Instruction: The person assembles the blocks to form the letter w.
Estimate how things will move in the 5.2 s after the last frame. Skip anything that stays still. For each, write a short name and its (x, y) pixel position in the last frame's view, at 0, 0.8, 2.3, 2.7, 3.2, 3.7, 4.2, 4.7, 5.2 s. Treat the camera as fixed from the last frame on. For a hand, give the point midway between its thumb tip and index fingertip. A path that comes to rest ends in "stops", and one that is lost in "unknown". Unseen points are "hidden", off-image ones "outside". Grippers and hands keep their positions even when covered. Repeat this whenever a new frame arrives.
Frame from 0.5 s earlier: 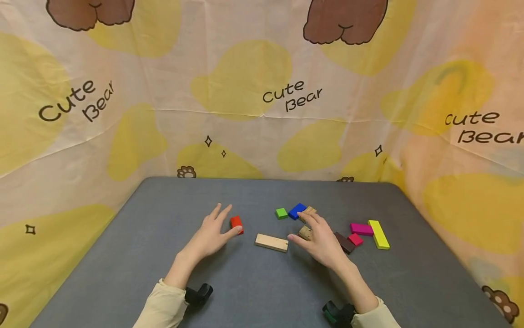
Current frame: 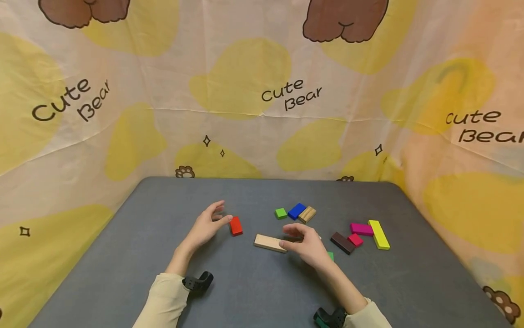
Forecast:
long plain wooden block: (270, 242) (270, 243) (268, 245) (266, 247) (266, 249) (263, 251) (261, 251) (254, 250) (252, 250)
left hand: (225, 210) (228, 219) stops
right hand: (278, 236) (274, 244) (270, 249) (269, 251) (269, 256) (268, 255) (264, 256) (257, 257) (255, 256)

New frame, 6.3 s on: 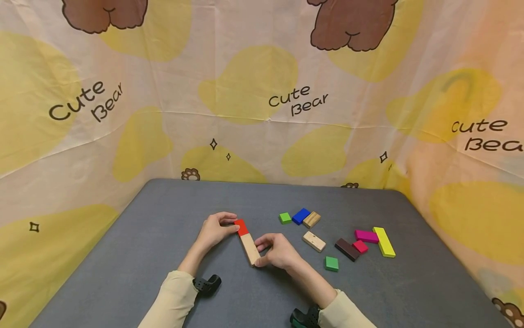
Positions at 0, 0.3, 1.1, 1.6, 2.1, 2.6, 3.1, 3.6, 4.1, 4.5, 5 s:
right hand: (252, 257) (251, 256) (251, 256) (251, 255) (251, 255) (251, 255) (251, 256) (251, 255) (251, 255) (261, 238) (283, 211)

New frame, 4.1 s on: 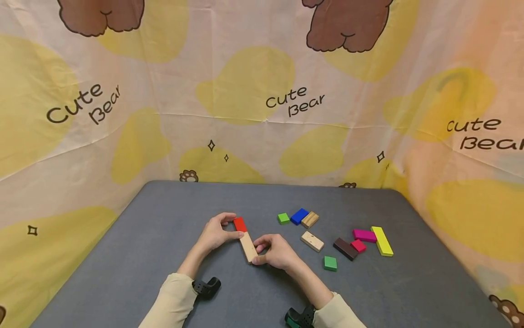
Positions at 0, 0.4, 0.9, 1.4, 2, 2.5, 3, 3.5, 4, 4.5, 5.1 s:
light green square block: (283, 219) (283, 219) (283, 219) (282, 218) (283, 219) (283, 219) (283, 219) (283, 219) (286, 218) (274, 244) (269, 264)
right hand: (249, 255) (259, 238) (281, 212) (281, 217) (281, 219) (281, 220) (281, 219) (280, 219) (282, 219) (273, 243) (268, 264)

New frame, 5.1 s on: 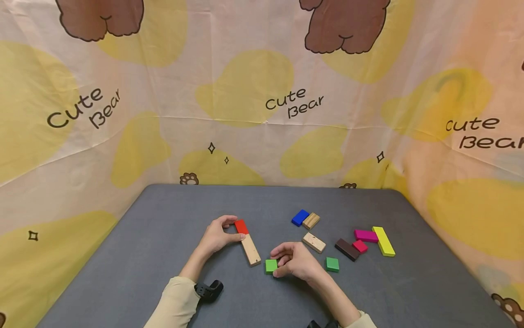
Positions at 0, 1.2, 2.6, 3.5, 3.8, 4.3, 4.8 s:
right hand: (270, 266) (265, 267) (264, 267) (288, 245) (311, 239) (310, 243) (304, 246)

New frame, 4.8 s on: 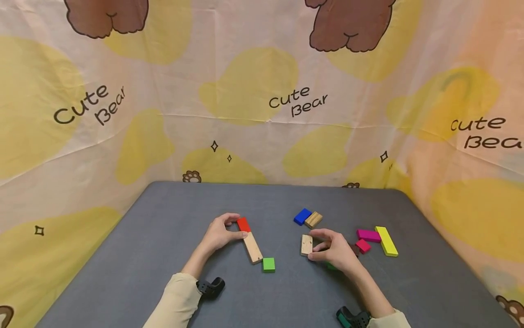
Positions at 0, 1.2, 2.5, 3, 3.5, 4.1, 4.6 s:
short pale wooden block with knots: (307, 245) (305, 247) (281, 247) stops
right hand: (306, 245) (305, 246) (280, 246) stops

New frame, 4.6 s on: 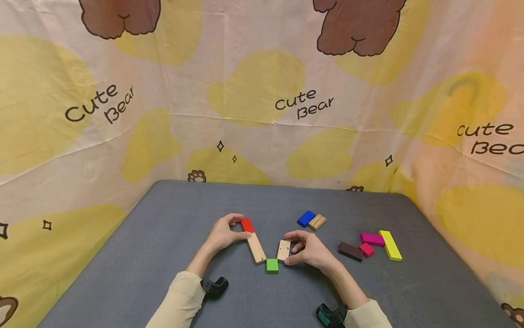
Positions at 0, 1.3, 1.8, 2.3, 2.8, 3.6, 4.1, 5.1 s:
blue rectangular block: (306, 218) (306, 218) (305, 218) (305, 218) (303, 218) (291, 221) (288, 230) (284, 232)
right hand: (282, 250) (308, 218) (306, 220) (305, 220) (303, 221) (291, 221) (289, 228) (285, 230)

